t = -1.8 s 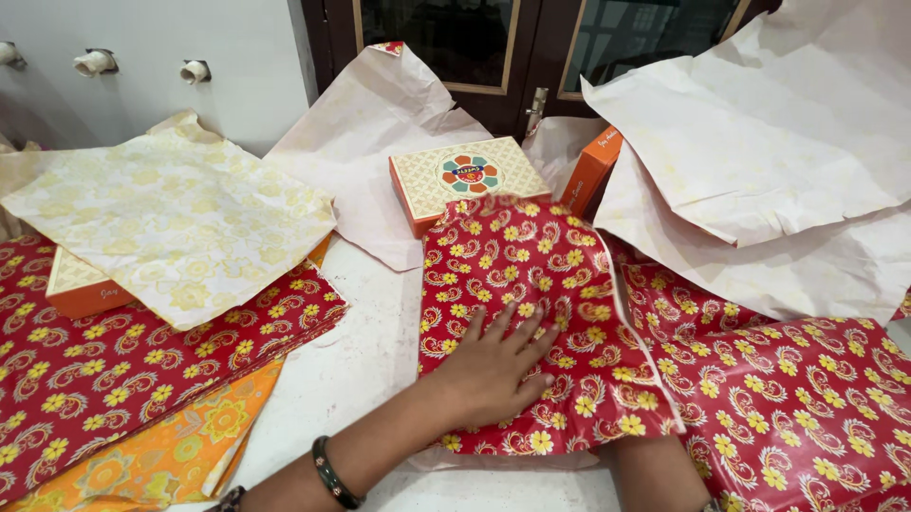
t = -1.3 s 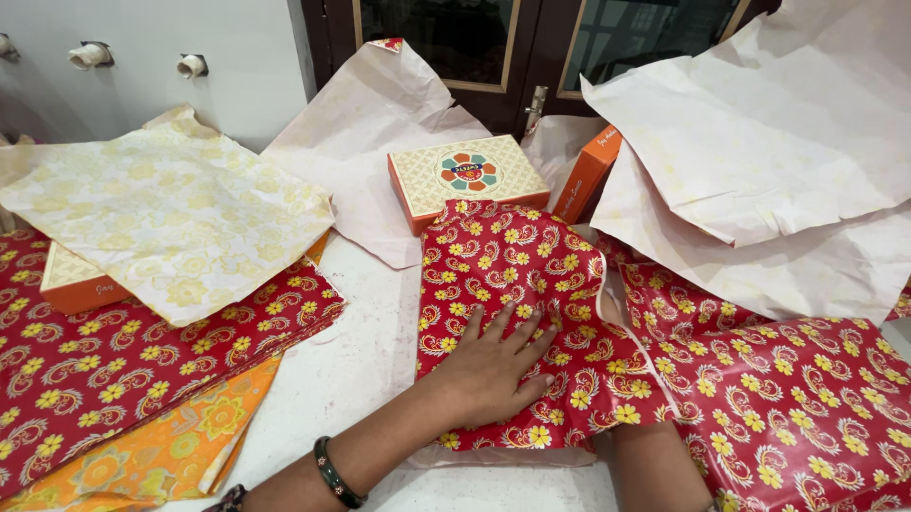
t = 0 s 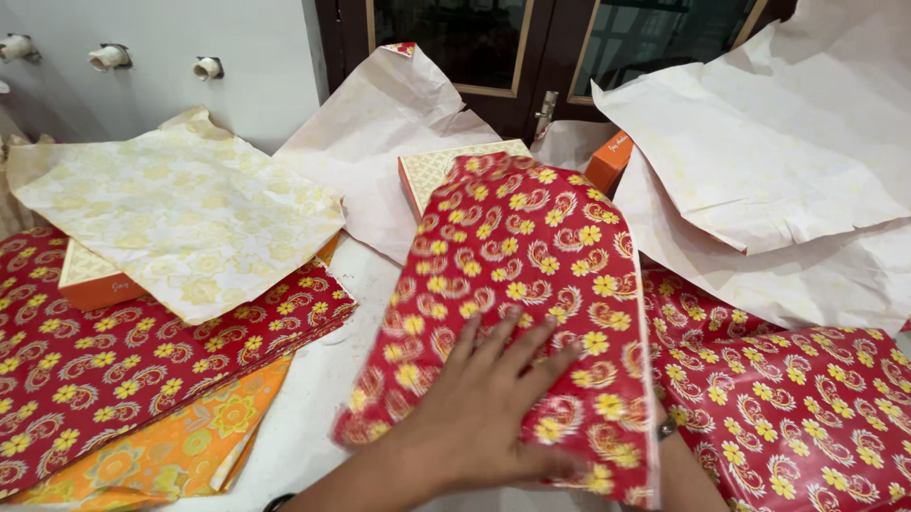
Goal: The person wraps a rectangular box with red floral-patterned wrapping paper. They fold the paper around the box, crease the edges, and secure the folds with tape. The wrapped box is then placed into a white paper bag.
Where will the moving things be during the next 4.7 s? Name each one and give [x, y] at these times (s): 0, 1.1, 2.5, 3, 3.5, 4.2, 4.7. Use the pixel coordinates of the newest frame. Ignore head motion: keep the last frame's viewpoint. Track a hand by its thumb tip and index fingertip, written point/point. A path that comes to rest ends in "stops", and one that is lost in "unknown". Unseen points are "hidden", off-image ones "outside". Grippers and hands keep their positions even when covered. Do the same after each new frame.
box wrapped in red floral paper: [512, 320] [412, 257] [441, 290] [444, 275] [428, 275] stops
left hand: [579, 467]/[562, 349] [288, 207]/[277, 152] [299, 234]/[297, 164] [319, 228]/[327, 189] [310, 236]/[311, 206] [322, 235]/[321, 210] [295, 239]/[305, 217]
right hand: [583, 257]/[550, 266] [621, 209]/[623, 213] [629, 218]/[620, 205] [653, 217]/[643, 217] [536, 233]/[531, 165] [552, 244]/[552, 224] [533, 256]/[530, 241]

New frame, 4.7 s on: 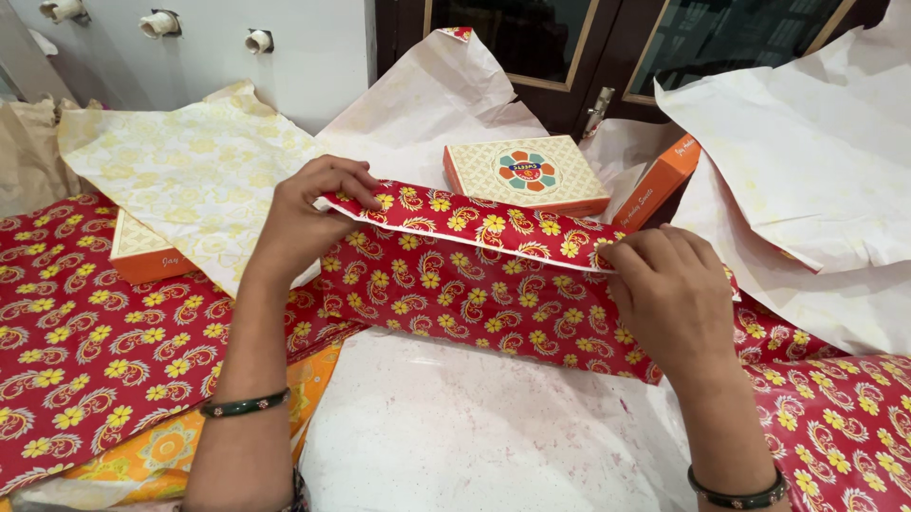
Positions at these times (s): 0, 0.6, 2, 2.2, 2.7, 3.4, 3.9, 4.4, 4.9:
left hand: [358, 229]/[372, 207] [443, 240]/[441, 185] [498, 238]/[527, 211] [498, 239]/[527, 210] [493, 247]/[529, 213] [490, 249]/[523, 217] [488, 251]/[525, 220] [448, 239]/[467, 215] [411, 239]/[429, 222]
right hand: [610, 268]/[610, 252] [617, 263]/[610, 245] [615, 257]/[601, 236] [623, 264]/[612, 249] [625, 291]/[609, 270] [695, 235]/[713, 218] [592, 242]/[607, 192] [518, 273]/[557, 194] [516, 277]/[558, 198]

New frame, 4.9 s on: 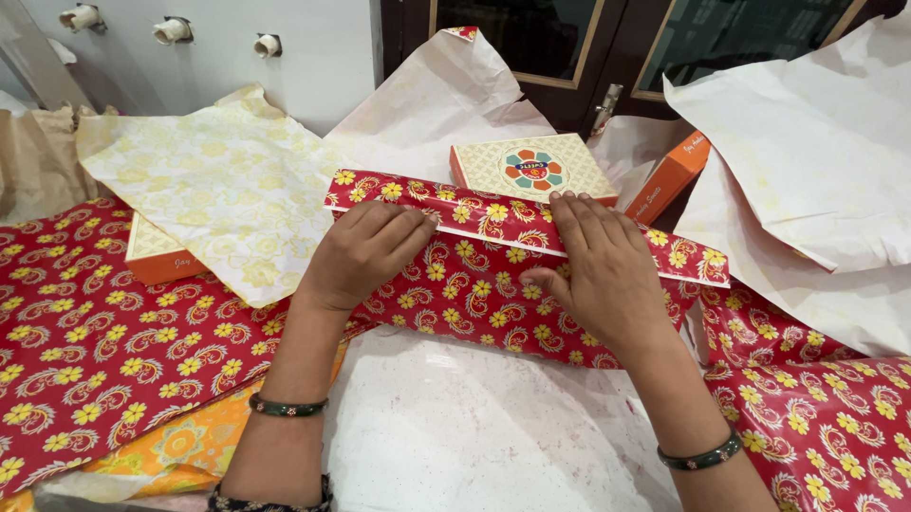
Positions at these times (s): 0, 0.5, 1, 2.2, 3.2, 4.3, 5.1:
box wrapped in red floral paper: [515, 273] [514, 270] [514, 272] [509, 271] [529, 244] [479, 286] [576, 223]
cream and orange sweets box: [532, 172] [532, 172] [532, 172] [532, 172] [532, 172] [532, 172] [495, 159]
left hand: [414, 237]/[430, 219] [390, 216]/[389, 217] [531, 270]/[535, 208] [523, 271]/[533, 217] [474, 218]/[466, 202] [425, 261]/[404, 250] [489, 188]/[460, 195]
right hand: [518, 274]/[561, 195] [518, 276]/[563, 195] [521, 281]/[560, 196] [592, 241]/[606, 211] [596, 264]/[573, 280] [542, 297]/[527, 315] [651, 243]/[626, 249]

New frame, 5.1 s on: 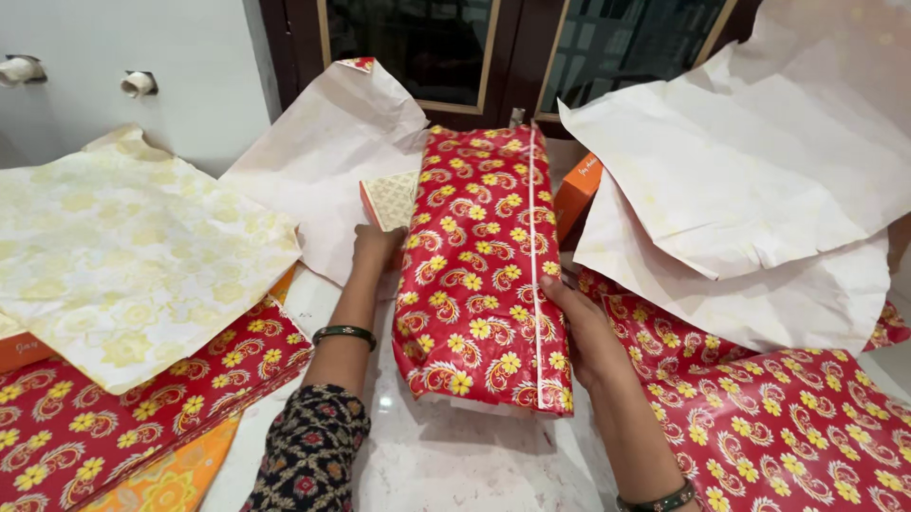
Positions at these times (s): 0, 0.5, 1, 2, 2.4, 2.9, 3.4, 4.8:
box wrapped in red floral paper: [481, 267] [477, 271] [460, 313] [455, 317] stops
cream and orange sweets box: [403, 203] [315, 228] [147, 303] stops
left hand: [404, 231]/[376, 239] [217, 233]/[230, 245] [250, 262]/[252, 248] [431, 400]/[473, 358] [379, 420]/[397, 375] [375, 360]/[386, 338] [374, 371]/[391, 351] [506, 495]/[523, 454]
right hand: [551, 282]/[533, 288] [545, 290]/[528, 294] [518, 312]/[504, 324] [506, 326]/[529, 347] [504, 328]/[538, 342] [502, 324]/[529, 331] [534, 387]/[515, 349] [528, 402]/[510, 356]

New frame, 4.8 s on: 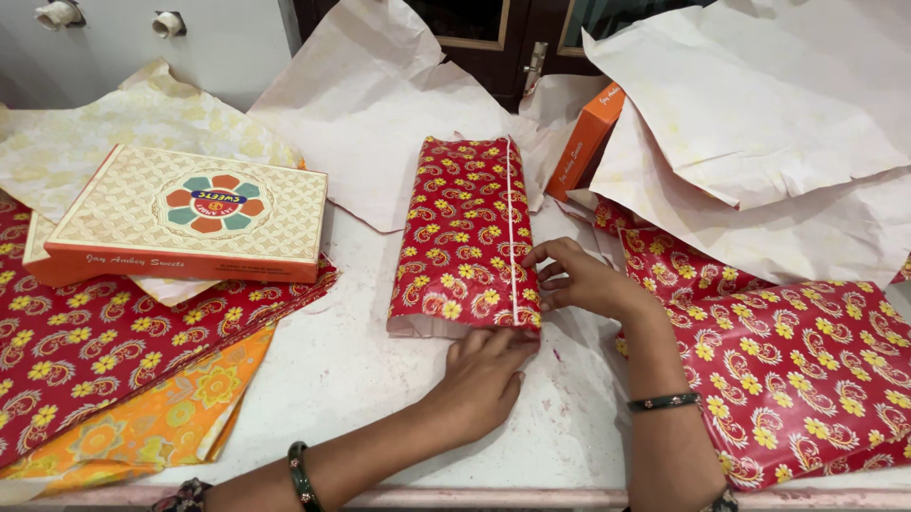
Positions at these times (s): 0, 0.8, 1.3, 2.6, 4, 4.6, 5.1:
left hand: [516, 381]/[534, 348] [521, 406]/[538, 362] [518, 387]/[538, 338] [486, 325]/[510, 288] [490, 314]/[500, 303] [481, 317]/[490, 303] [395, 259]/[420, 244]
right hand: [541, 308]/[524, 267] [540, 307]/[524, 267] [540, 309]/[521, 265] [535, 301]/[524, 266] [511, 297]/[507, 262] [517, 294]/[515, 270] [515, 291]/[516, 272]

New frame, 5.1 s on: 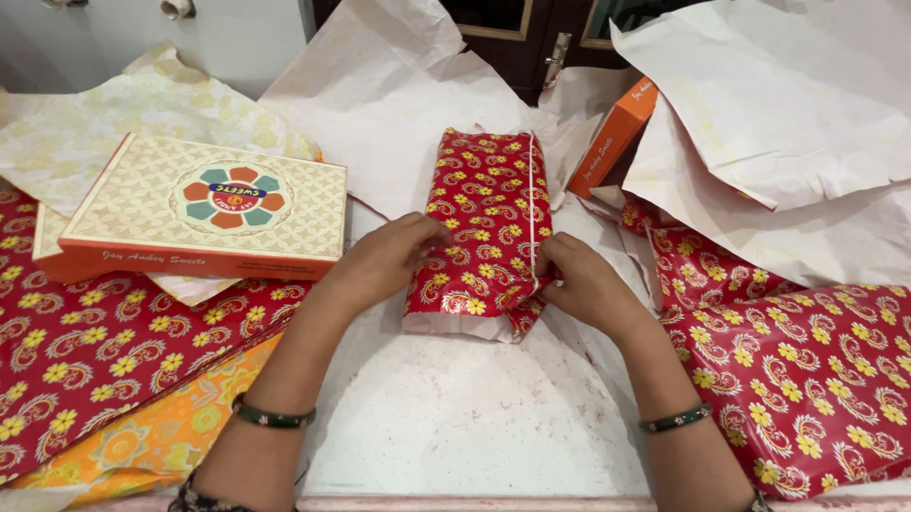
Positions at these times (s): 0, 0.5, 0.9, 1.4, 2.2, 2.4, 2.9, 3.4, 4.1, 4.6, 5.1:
left hand: [422, 254]/[448, 239] [420, 285]/[430, 251] [418, 279]/[429, 252] [477, 350]/[454, 351] [444, 342]/[449, 336] [442, 351]/[453, 341] [466, 356]/[442, 353] [422, 281]/[426, 254] [434, 281]/[446, 263] [433, 290]/[450, 280] [437, 297]/[451, 289]
right hand: [542, 289]/[544, 270] [541, 291]/[543, 269] [542, 292]/[542, 270] [541, 292]/[539, 271] [544, 288]/[542, 270] [543, 289]/[541, 269] [544, 288]/[542, 267] [544, 288]/[542, 267] [538, 292]/[529, 276] [538, 305]/[518, 290] [530, 310]/[518, 289]

